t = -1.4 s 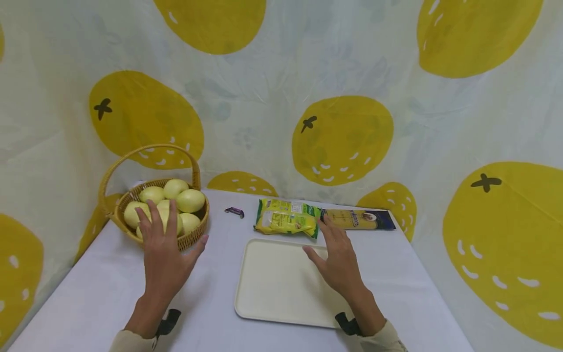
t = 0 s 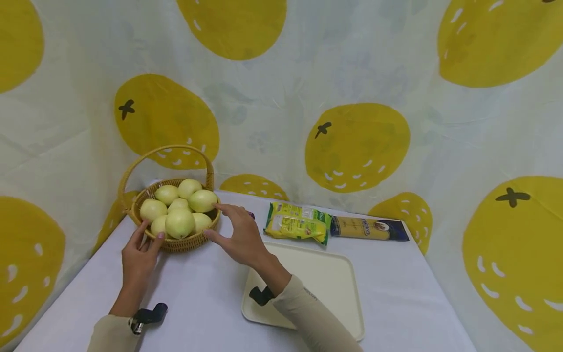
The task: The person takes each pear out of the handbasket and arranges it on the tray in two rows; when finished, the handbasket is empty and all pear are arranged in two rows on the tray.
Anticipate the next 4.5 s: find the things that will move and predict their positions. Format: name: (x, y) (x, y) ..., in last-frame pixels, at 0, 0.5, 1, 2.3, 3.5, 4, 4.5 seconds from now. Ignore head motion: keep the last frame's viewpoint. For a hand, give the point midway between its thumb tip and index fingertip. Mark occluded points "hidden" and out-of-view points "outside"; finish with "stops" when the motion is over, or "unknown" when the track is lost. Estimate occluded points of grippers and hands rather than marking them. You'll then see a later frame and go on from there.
pale yellow pear: (179, 223) (179, 223) (180, 224) (243, 231) (268, 247) (270, 247) (264, 246)
right hand: (213, 220) (185, 216) (181, 217) (247, 227) (271, 244) stops

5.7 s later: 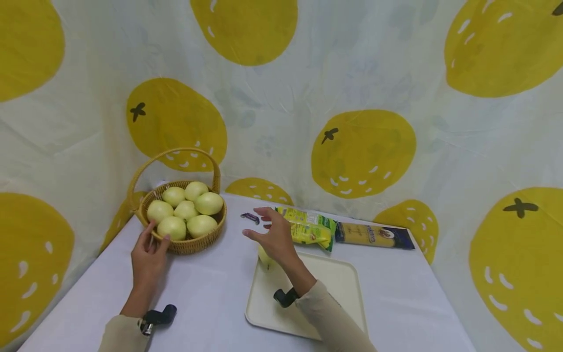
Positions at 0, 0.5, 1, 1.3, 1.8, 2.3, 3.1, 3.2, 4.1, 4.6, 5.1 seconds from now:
pale yellow pear: (208, 203) (208, 203) (209, 204) (208, 204) (208, 205) (208, 204) (227, 209) (232, 212) (285, 244) (298, 258) (296, 266)
right hand: (254, 222) (231, 205) (219, 199) (213, 201) (212, 203) (212, 202) (233, 209) (237, 212) (292, 246) (306, 259) (304, 266)

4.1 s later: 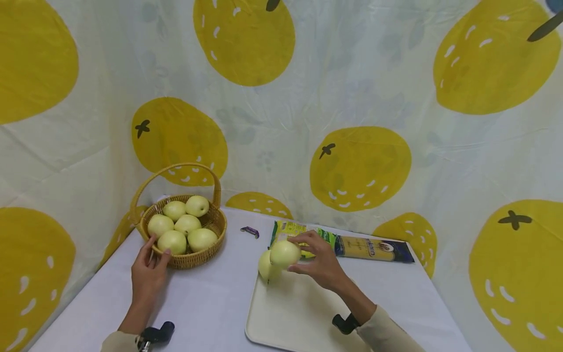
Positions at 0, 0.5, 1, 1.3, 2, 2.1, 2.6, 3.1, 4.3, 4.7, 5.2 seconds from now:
pale yellow pear: (285, 254) (298, 269) (296, 278) (298, 278) (293, 270) stops
right hand: (292, 257) (306, 271) (304, 278) (305, 276) (302, 270) (302, 269) (303, 266) (308, 261) (235, 228) (213, 228) (205, 232)

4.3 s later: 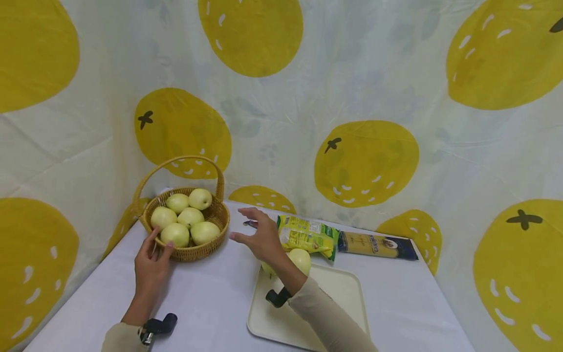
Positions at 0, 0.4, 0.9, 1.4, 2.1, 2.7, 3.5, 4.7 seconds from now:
pale yellow pear: (205, 233) (205, 233) (203, 232) (202, 233) (210, 222) (235, 223) (286, 240) (324, 281)
right hand: (238, 223) (216, 223) (208, 226) (204, 232) (211, 219) (237, 221) (290, 240) (328, 282)

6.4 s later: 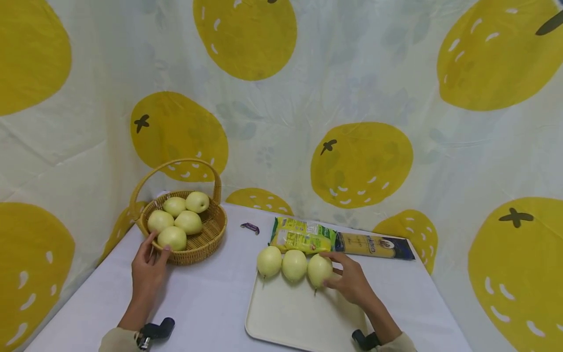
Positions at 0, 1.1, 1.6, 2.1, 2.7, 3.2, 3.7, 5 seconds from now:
right hand: (328, 270) (334, 266) (327, 266) (330, 263) (310, 245) (274, 231) (237, 220) (181, 218)

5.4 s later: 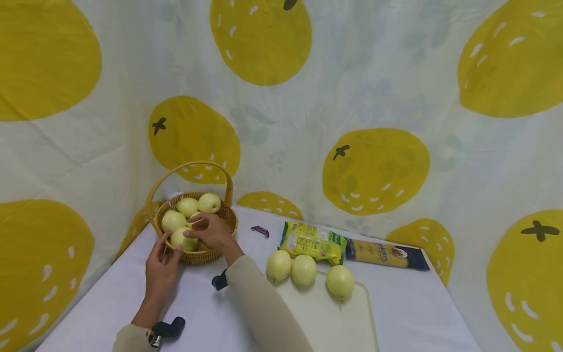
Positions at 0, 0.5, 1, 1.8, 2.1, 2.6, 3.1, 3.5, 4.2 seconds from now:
pale yellow pear: (184, 240) (185, 241) (185, 236) (188, 223) (194, 225) (215, 231) (239, 243) (265, 253) (317, 253)
right hand: (189, 228) (185, 235) (188, 228) (197, 214) (202, 217) (225, 223) (250, 234) (278, 244) (333, 247)

